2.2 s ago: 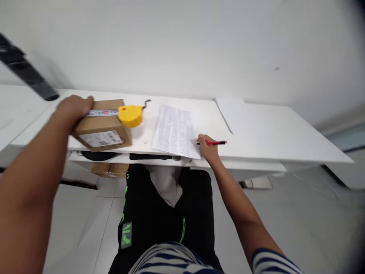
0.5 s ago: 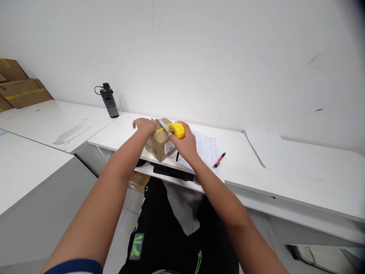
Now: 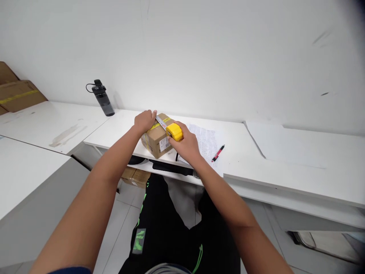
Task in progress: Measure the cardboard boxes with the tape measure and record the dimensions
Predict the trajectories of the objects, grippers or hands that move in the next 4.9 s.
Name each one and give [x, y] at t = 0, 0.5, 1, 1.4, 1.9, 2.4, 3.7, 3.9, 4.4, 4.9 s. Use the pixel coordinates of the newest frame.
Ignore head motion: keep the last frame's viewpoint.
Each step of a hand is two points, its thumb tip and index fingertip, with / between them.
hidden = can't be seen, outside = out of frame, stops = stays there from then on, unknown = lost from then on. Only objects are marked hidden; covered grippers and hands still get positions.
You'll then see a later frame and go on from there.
yellow tape measure: [175, 132] [176, 130] [177, 131] [176, 129] [174, 128] [173, 126] [179, 125] stops
red and black pen: [218, 153] [218, 153] [218, 153] [218, 153] [219, 153] [234, 162] [239, 158] [238, 159] [239, 160] [241, 162]
right hand: [170, 138]/[172, 122] [171, 134]/[175, 121] [169, 133]/[176, 122] [169, 130]/[176, 119] [215, 134]/[211, 128] [218, 150]/[221, 153] [220, 155]/[231, 164] [218, 155]/[230, 165] [219, 155]/[231, 166] [221, 155]/[233, 167]

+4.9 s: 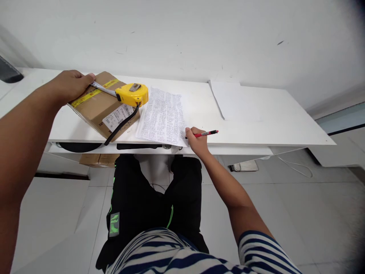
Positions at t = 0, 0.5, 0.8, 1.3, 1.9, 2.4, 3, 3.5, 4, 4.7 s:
small cardboard box with shipping label: [106, 107] [105, 108] [104, 108] [93, 116] [89, 118] [87, 120] [87, 119] [80, 120] [74, 129] [85, 128]
yellow tape measure: [133, 94] [134, 94] [134, 95] [140, 99] [136, 99] [125, 106] [130, 109] [148, 103] [128, 93] [126, 103]
red and black pen: [202, 134] [202, 133] [202, 133] [198, 136] [162, 122] [162, 122] [162, 122] [162, 122] [162, 122] hidden
left hand: [94, 79]/[90, 88] [94, 78]/[91, 89] [94, 78]/[91, 89] [95, 81]/[93, 92] [94, 81]/[95, 91] [93, 80]/[96, 89] [91, 73]/[96, 92] [83, 76]/[91, 97] [78, 129]/[74, 122] [71, 108]/[78, 110]
right hand: [184, 128]/[195, 139] [183, 128]/[195, 139] [183, 129]/[195, 139] [185, 125]/[185, 131] [130, 98]/[138, 92] [124, 121]/[114, 93] [127, 122]/[132, 93] [145, 116]/[158, 93] [125, 81]/[134, 82] [111, 102]/[127, 92]

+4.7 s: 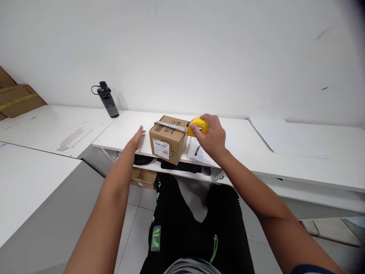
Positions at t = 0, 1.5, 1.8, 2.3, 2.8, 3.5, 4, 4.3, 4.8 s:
small cardboard box with shipping label: [168, 139] [177, 134] [178, 134] [179, 134] [179, 134] [178, 135] [179, 133] [179, 134] [174, 140]
yellow tape measure: [197, 126] [190, 121] [190, 121] [190, 121] [191, 121] [191, 121] [191, 121] [191, 121] [196, 126]
red and black pen: hidden [256, 160] [255, 159] [259, 160] [259, 160] [262, 162] [259, 160] [261, 161] [241, 151]
left hand: [150, 129]/[149, 131] [178, 111]/[169, 115] [179, 111]/[170, 115] [179, 110]/[171, 115] [180, 111]/[171, 115] [180, 111]/[171, 115] [179, 111]/[171, 115] [179, 111]/[171, 115] [177, 114]/[171, 119]
right hand: [191, 125]/[197, 120] [241, 149]/[236, 160] [236, 150]/[243, 163] [238, 151]/[243, 164] [239, 151]/[247, 164] [243, 151]/[249, 164] [239, 152]/[249, 165] [241, 153]/[249, 165] [239, 149]/[236, 145]

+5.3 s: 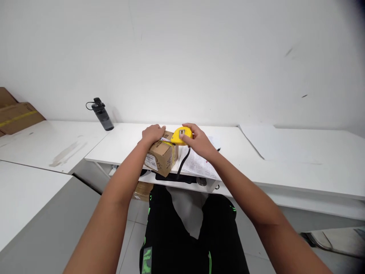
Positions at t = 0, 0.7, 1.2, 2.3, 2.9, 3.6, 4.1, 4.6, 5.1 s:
small cardboard box with shipping label: [161, 154] [162, 155] [172, 153] [173, 148] [169, 148] [164, 150] stops
yellow tape measure: [182, 136] [195, 142] [190, 144] [183, 146] [197, 142] [175, 137] [178, 132] [177, 127] [181, 128]
left hand: [165, 126]/[161, 132] [165, 135]/[167, 128] [168, 129]/[163, 128] [165, 126]/[167, 131] [157, 124]/[160, 134] unknown
right hand: [180, 135]/[180, 127] [191, 142]/[187, 130] [189, 147]/[181, 132] [178, 152]/[177, 135] [190, 145]/[203, 134] [171, 144]/[173, 130] [176, 138]/[174, 122] [170, 127]/[178, 119] [175, 130]/[180, 123]

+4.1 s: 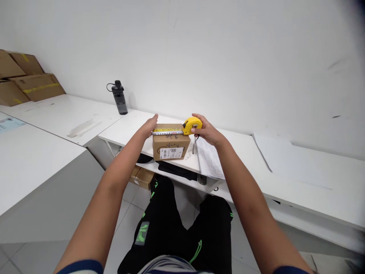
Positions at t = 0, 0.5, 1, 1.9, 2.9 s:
yellow tape measure: [192, 126] [192, 121] [195, 123] [196, 124] [213, 127]
left hand: [157, 113]/[158, 120] [163, 115]/[161, 122] [166, 120]/[162, 126] stops
right hand: [190, 130]/[190, 116] [186, 120]/[194, 113] [190, 123]/[195, 118] [194, 124]/[195, 121] [209, 124]/[213, 123]

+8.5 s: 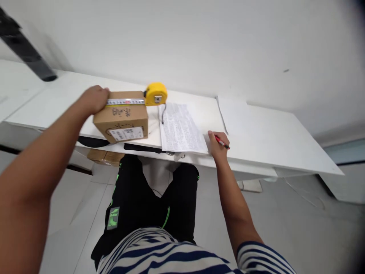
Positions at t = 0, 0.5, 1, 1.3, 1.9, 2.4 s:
small cardboard box with shipping label: [122, 117] [125, 122] [120, 123] [116, 123] [121, 117] [128, 118]
yellow tape measure: [156, 94] [155, 100] [155, 111] [132, 120] [119, 130] [94, 134]
red and black pen: [221, 142] [209, 135] [199, 129] stops
left hand: [104, 88]/[101, 97] [109, 89]/[109, 99] [107, 82]/[101, 69] [113, 88]/[114, 95] [114, 92]/[117, 96] [112, 91]/[120, 96]
right hand: [209, 133]/[208, 136] [174, 118]/[183, 101] [142, 112]/[158, 95] [123, 124]/[125, 103] [104, 133]/[138, 109] [72, 134]/[90, 115]

